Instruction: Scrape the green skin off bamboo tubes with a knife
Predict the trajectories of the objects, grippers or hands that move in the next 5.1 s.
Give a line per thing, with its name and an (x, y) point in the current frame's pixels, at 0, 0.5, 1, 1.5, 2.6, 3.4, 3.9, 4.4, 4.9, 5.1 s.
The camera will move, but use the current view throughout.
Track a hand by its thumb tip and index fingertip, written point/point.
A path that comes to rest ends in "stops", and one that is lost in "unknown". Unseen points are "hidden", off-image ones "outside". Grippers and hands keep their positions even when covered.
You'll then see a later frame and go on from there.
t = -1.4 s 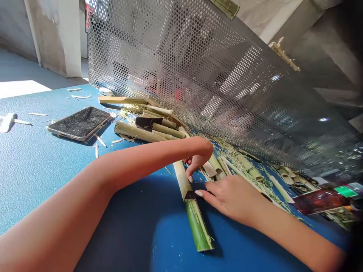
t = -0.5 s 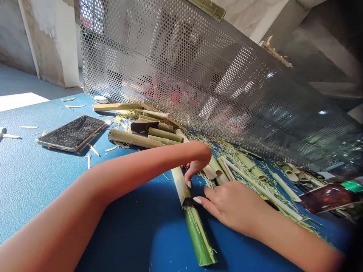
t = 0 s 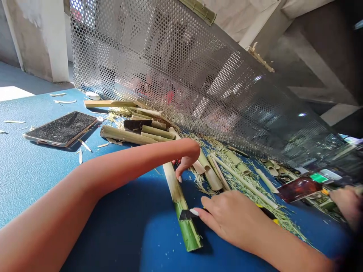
green split bamboo tube: (180, 202) (181, 205) (180, 205) (182, 206) (181, 205) (167, 200) (139, 202) (142, 207) (165, 249) (163, 257)
yellow and black utility knife: (218, 215) (220, 223) (210, 201) (215, 211) (238, 258) (229, 208) (207, 189) (191, 179) (194, 179) (197, 176)
left hand: (183, 175)/(186, 165) (183, 180)/(186, 172) (189, 180)/(186, 171) (178, 181)/(180, 174) (190, 179)/(194, 170) (144, 188)/(155, 179) (128, 185)/(131, 181) (127, 223)/(128, 220) (152, 230)/(158, 218) (180, 224)/(180, 218)
right hand: (195, 207)/(211, 215) (197, 212)/(212, 222) (190, 194)/(203, 204) (197, 204)/(210, 215) (215, 242)/(226, 256) (227, 206)/(226, 210) (205, 186)/(195, 179) (185, 176)/(189, 184) (188, 175)/(192, 184) (190, 172)/(193, 181)

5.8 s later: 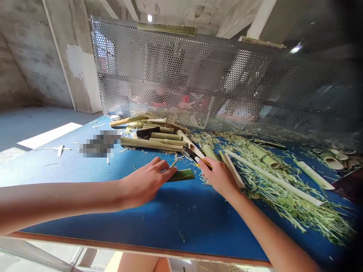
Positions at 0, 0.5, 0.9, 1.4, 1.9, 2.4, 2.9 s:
green split bamboo tube: (169, 178) (155, 176) (148, 180) (152, 196) stops
yellow and black utility knife: (204, 162) (213, 164) (196, 174) (188, 174) (173, 167) stops
left hand: (159, 188)/(177, 175) (152, 180)/(153, 177) (152, 173)/(158, 167) (149, 235)/(159, 205) (151, 227)/(159, 207) (158, 236)/(160, 204) (157, 237)/(159, 204)
right hand: (197, 159)/(201, 170) (209, 150)/(208, 157) (183, 155)/(188, 168) (174, 157)/(179, 171) (161, 159)/(168, 169) stops

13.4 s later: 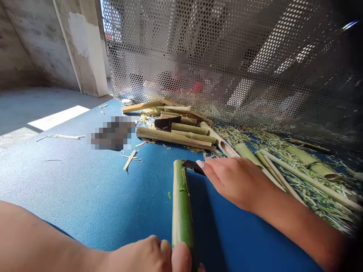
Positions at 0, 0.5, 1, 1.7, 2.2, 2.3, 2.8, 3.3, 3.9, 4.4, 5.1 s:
green split bamboo tube: hidden hidden (188, 209) (183, 220) (216, 143) (223, 141) (236, 146) (225, 145) (221, 145) (226, 147) (234, 148)
yellow and black utility knife: (218, 174) (199, 174) (229, 168) (139, 148) (197, 136) (207, 138) (212, 140) (203, 139) (197, 144) (199, 144) (208, 151)
right hand: (198, 164)/(208, 177) (185, 166)/(195, 174) (216, 142)/(220, 162) (195, 215)/(181, 191) (208, 147)/(210, 145) (214, 144)/(214, 140) (224, 151)/(225, 144) (215, 152)/(216, 144) (215, 153)/(213, 149) (214, 151)/(214, 151) (216, 154)/(223, 159)

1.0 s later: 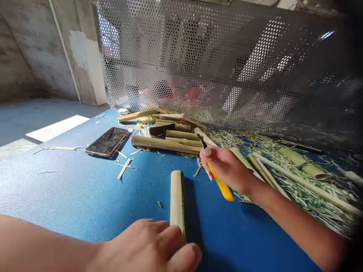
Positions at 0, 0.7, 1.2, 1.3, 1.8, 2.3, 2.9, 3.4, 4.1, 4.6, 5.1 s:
green split bamboo tube: (178, 214) (175, 226) (206, 149) (212, 146) (225, 151) (215, 149) (211, 150) (215, 151) (222, 153) (227, 157) (225, 160)
yellow and black utility knife: (215, 172) (130, 157) (185, 143) (195, 145) (202, 146) (193, 145) (188, 150) (190, 150) (199, 156) (177, 99) (174, 120)
left hand: (195, 265)/(198, 240) (138, 163)/(129, 171) (188, 150)/(192, 139) (190, 151)/(197, 140) (203, 154)/(196, 143) (194, 153)/(189, 143) (195, 158)/(178, 150) (196, 151)/(182, 145) (206, 165)/(191, 158) (188, 97)/(171, 109) (186, 119)/(170, 126)
right hand: (201, 149)/(208, 167) (187, 221)/(174, 197) (199, 152)/(201, 150) (203, 150)/(205, 145) (213, 156)/(215, 149) (206, 157)/(207, 149) (206, 158)/(204, 154) (205, 156)/(205, 156) (206, 159)/(213, 163) (210, 157)/(216, 163) (205, 165)/(217, 172)

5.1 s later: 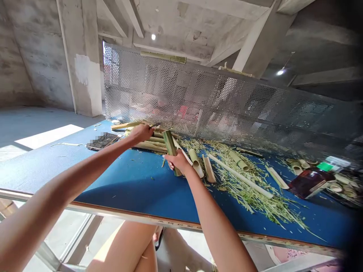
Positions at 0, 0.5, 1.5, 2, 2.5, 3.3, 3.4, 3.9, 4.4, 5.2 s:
yellow and black utility knife: (147, 130) (159, 153) (145, 138) (149, 154) (151, 154) (155, 154) (153, 149) (152, 153) (131, 130) (151, 149)
left hand: (153, 130)/(146, 134) (164, 157)/(157, 157) (149, 140)/(144, 143) (155, 156)/(150, 157) unknown

